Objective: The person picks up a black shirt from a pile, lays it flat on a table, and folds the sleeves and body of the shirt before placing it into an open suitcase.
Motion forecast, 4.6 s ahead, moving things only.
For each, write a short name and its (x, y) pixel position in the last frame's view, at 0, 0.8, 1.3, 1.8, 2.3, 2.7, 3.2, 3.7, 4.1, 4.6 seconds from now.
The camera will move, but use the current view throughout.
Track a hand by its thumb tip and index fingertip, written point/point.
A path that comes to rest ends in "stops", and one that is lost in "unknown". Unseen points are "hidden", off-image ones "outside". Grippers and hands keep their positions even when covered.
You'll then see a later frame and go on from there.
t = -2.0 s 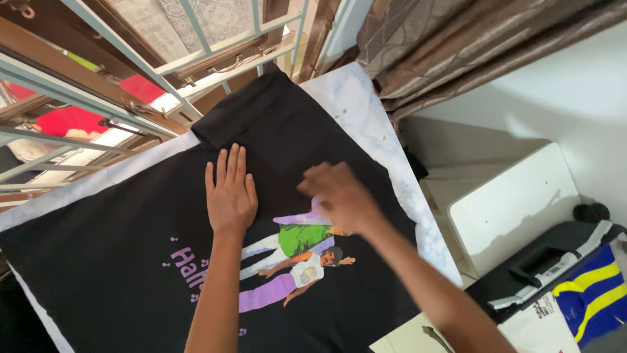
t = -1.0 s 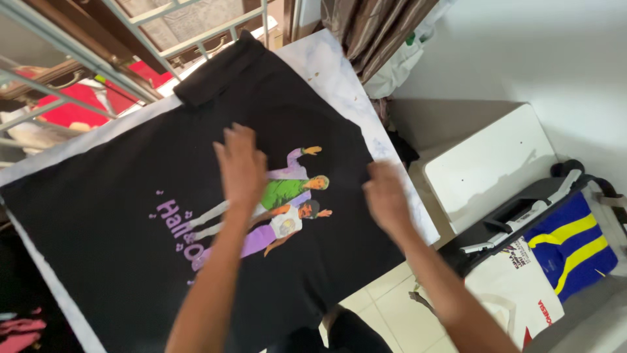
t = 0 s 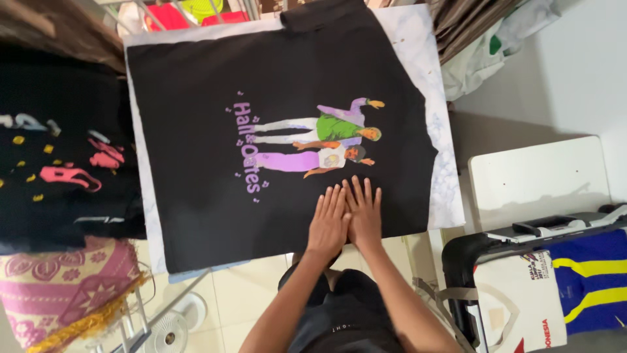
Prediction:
left hand: (346, 213)/(341, 188) (329, 214)/(323, 188) (188, 234)/(168, 223) (327, 198)/(320, 172) (194, 199)/(165, 187) (302, 182)/(296, 156) (231, 170)/(216, 147) (214, 135)/(198, 112) (286, 105)/(281, 79) (199, 84)/(183, 63)
right hand: (342, 205)/(346, 182) (342, 210)/(350, 184) (340, 211)/(349, 183) (341, 206)/(347, 185) (335, 183)/(341, 180) (309, 177)/(304, 150) (297, 158)/(299, 137) (366, 115)/(369, 94) (303, 102)/(301, 77) (350, 61)/(362, 39)

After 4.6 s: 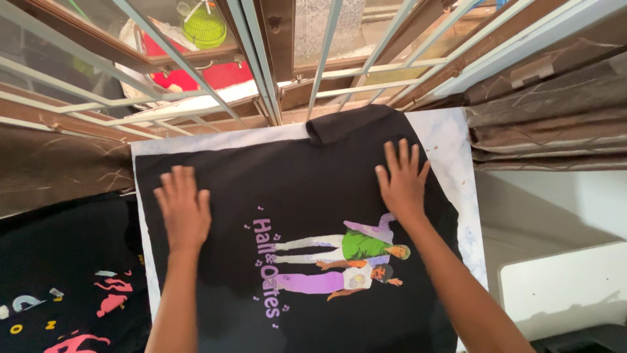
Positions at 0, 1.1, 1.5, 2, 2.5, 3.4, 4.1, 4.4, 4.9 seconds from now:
black Hall & Oates T-shirt: (306, 250) (298, 241) (312, 242) (313, 260) (310, 266) (314, 285) (320, 281) (315, 272) (317, 278)
left hand: (205, 192)/(187, 169) (229, 215)/(221, 190) (292, 262)/(288, 233) (202, 352)/(181, 333) outside outside outside outside outside
right hand: (381, 166)/(396, 142) (351, 195)/(349, 172) (347, 249)/(352, 223) (431, 312)/(442, 289) outside/(412, 346) outside outside outside outside

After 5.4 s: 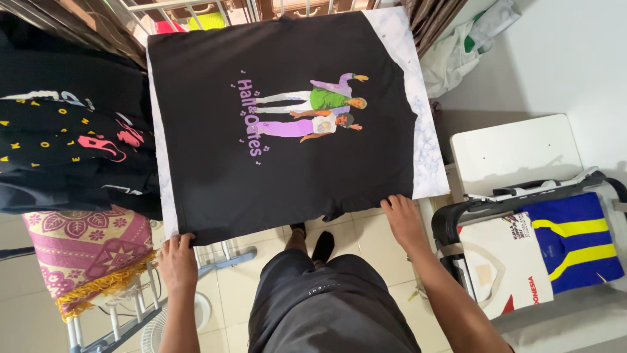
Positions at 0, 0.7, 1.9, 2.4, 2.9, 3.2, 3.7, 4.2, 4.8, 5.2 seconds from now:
black Hall & Oates T-shirt: (284, 118) (288, 130) (286, 112) stops
left hand: (188, 249)/(190, 236) (183, 264)/(186, 256) (180, 157)/(180, 154) (184, 162)/(174, 156) (180, 164)/(168, 153) (209, 158)/(201, 144) (215, 165)/(189, 150) (219, 161)/(199, 145) (274, 156)/(262, 133) (266, 166)/(250, 145)
right hand: (390, 214)/(384, 202) (397, 224)/(394, 221) (392, 124)/(391, 123) (327, 136)/(329, 130) (300, 133)/(302, 129) (296, 138)/(295, 130) (284, 173)/(284, 138) (284, 183)/(285, 139) stops

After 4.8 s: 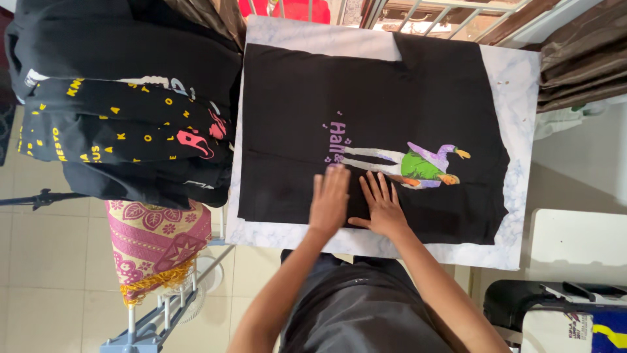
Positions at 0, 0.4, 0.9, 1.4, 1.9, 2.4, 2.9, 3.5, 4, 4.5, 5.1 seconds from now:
black Hall & Oates T-shirt: (372, 145) (373, 146) (373, 147) (372, 147) (374, 148) (371, 148) (376, 148) stops
left hand: (348, 194)/(344, 168) (337, 203)/(327, 176) (276, 195)/(254, 176) (326, 198)/(320, 171) (284, 187)/(265, 166) (277, 182)/(264, 159) (382, 228)/(378, 202) (397, 226)/(391, 200) (409, 235)/(398, 227) (416, 229)/(404, 229) (412, 197)/(406, 198)

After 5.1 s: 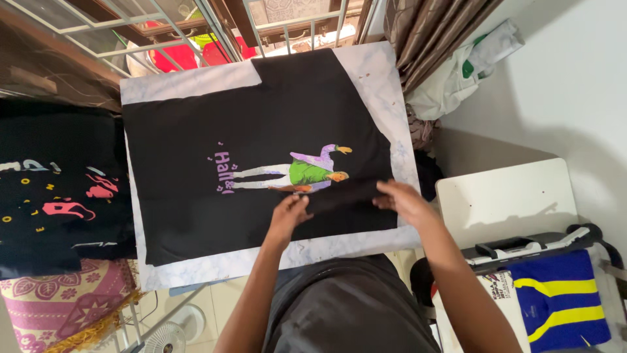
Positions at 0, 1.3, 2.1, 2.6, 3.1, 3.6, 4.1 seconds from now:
left hand: (304, 199)/(305, 201) (293, 175)/(295, 181) (309, 221)/(301, 214) (293, 202)/(292, 206) (295, 188)/(291, 190) (299, 187)/(294, 180) (296, 186)/(295, 184)
right hand: (379, 188)/(384, 192) (372, 149)/(371, 156) (379, 212)/(382, 207) (378, 214)/(381, 216) (378, 214)/(385, 215) (369, 164)/(375, 168) (370, 167)/(375, 171)

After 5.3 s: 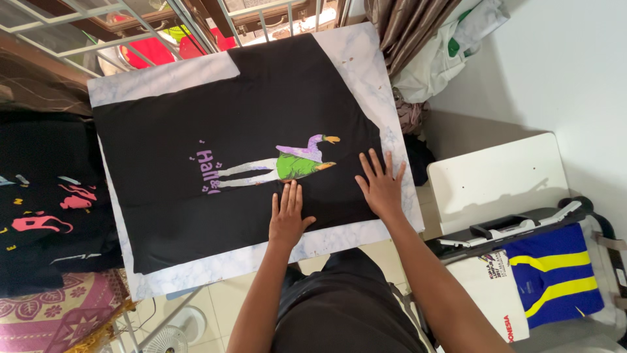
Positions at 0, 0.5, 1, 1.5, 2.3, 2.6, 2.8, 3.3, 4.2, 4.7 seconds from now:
black Hall & Oates T-shirt: (245, 159) (241, 157) (240, 159) (247, 158) (246, 165) (243, 163) (241, 160) (243, 159) (240, 160) (234, 179)
left hand: (315, 219)/(298, 186) (317, 226)/(293, 185) (317, 225)/(293, 185) (232, 227)/(212, 211) (181, 201)/(176, 177) (164, 169)/(159, 138) (155, 151)/(151, 118) (147, 129)/(142, 90) (137, 122)/(135, 109) (119, 149)/(120, 139)
right hand: (357, 178)/(363, 155) (323, 214)/(318, 191) (359, 202)/(370, 178) (324, 209)/(329, 179) (318, 183)/(321, 170) (302, 150)/(303, 124) (290, 119)/(291, 90) (276, 59)/(271, 41) (281, 65)/(273, 57) (321, 141)/(307, 131)

